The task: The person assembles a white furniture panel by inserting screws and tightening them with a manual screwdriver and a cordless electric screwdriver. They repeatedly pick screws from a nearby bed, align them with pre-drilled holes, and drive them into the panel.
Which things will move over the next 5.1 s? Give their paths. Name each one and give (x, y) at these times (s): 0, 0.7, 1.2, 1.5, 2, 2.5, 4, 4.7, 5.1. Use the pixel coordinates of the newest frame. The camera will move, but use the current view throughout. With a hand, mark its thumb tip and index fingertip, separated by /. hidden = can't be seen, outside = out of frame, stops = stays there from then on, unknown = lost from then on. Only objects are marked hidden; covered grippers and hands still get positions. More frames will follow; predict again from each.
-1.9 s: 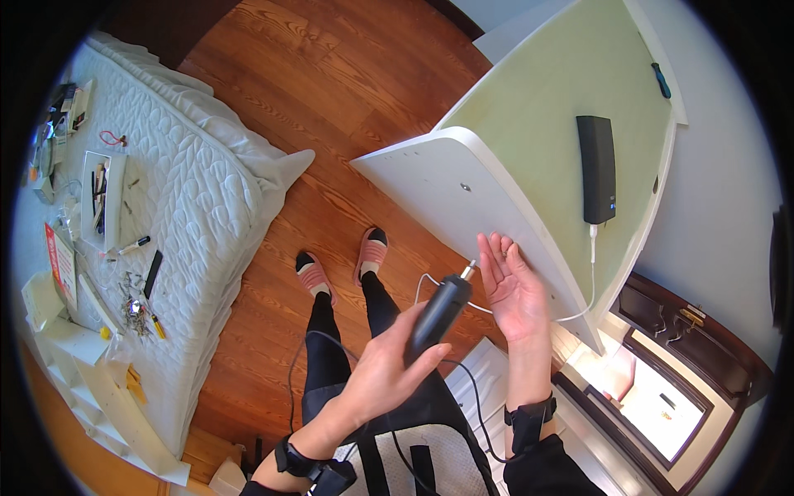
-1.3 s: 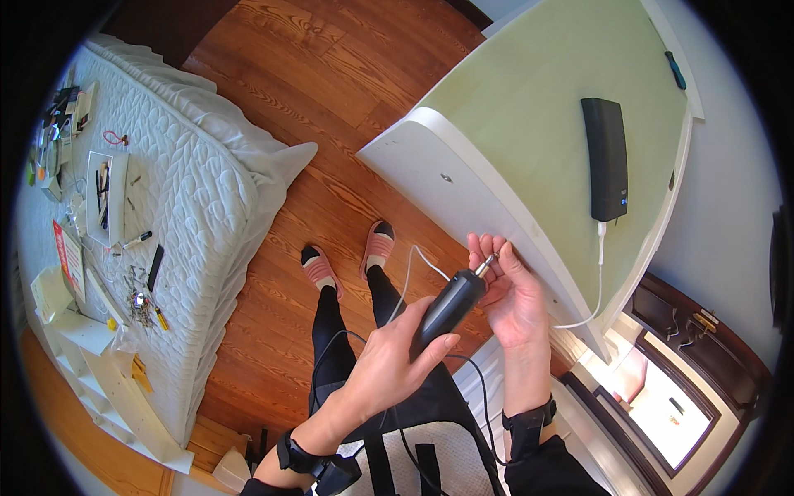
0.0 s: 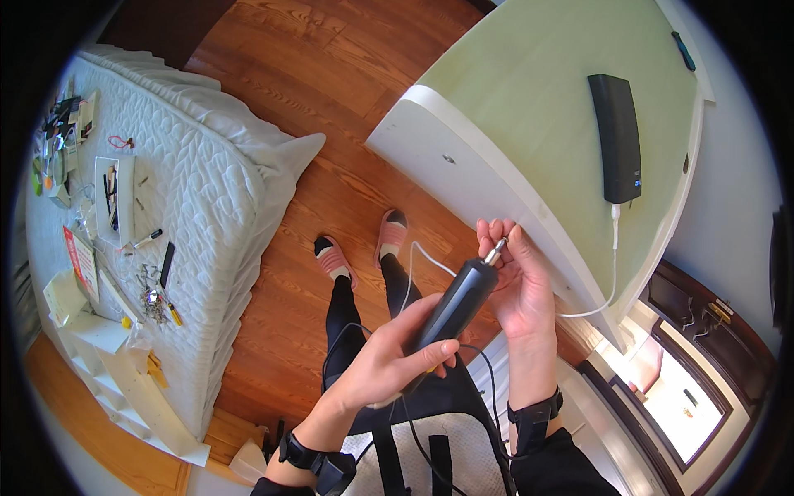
black electric screwdriver: (452, 312) (450, 310) (453, 303) (448, 285) (449, 284) (448, 285) (440, 279) (440, 315) (447, 290)
left hand: (458, 345)/(456, 299) (459, 343)/(439, 302) (460, 332)/(449, 307) (451, 320)/(442, 296) (455, 316)/(441, 284) (454, 319)/(441, 282) (444, 318)/(420, 278) (444, 356)/(450, 309) (448, 316)/(437, 299)
right hand: (518, 231)/(504, 225) (516, 231)/(502, 227) (515, 230)/(496, 223) (500, 224)/(483, 216) (497, 216)/(480, 207) (506, 219)/(473, 205) (504, 213)/(489, 211) (506, 215)/(487, 209) (505, 211)/(486, 205)

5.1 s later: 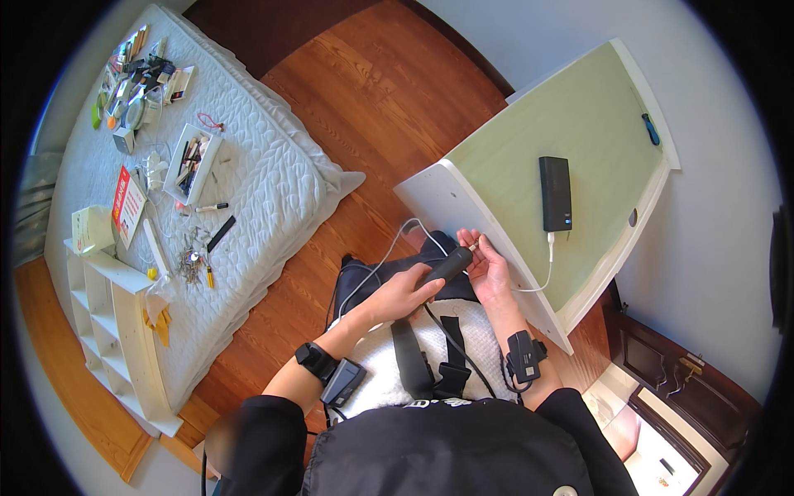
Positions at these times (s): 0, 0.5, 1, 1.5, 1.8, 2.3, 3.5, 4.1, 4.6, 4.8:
left hand: (442, 282)/(436, 281) (442, 280)/(435, 276) (440, 281)/(437, 270) (443, 279)/(438, 269) (444, 279)/(437, 270) (444, 279)/(435, 271) (448, 281)/(439, 265) (454, 269)/(448, 270) (460, 276)/(440, 273) (455, 274)/(433, 272)
right hand: (483, 235)/(472, 232) (481, 234)/(472, 232) (481, 235)/(470, 232) (481, 238)/(464, 233) (506, 243)/(501, 234) (474, 204)/(464, 179) (476, 203)/(464, 178) stops

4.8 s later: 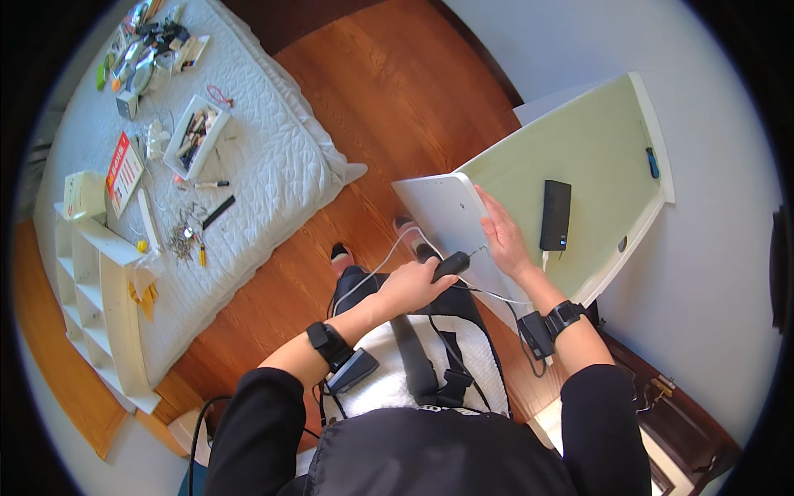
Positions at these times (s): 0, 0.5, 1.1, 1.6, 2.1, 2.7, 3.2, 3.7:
black electric screwdriver: (447, 268) (315, 290) (349, 373) (401, 339) (503, 219) (481, 181) (485, 190) (484, 179)
left hand: (453, 280)/(431, 275) (322, 283)/(326, 288) (345, 367)/(356, 370) (418, 346)/(411, 341) (519, 220)/(512, 212) (498, 181)/(491, 180) (505, 201)/(481, 200) (504, 183)/(482, 187)
right hand: (484, 217)/(480, 189) (526, 316)/(528, 297) (538, 330)/(537, 310) (534, 344)/(530, 332) (527, 361)/(522, 350) (524, 370)/(520, 360) (530, 362)/(529, 352) (519, 405)/(519, 399)

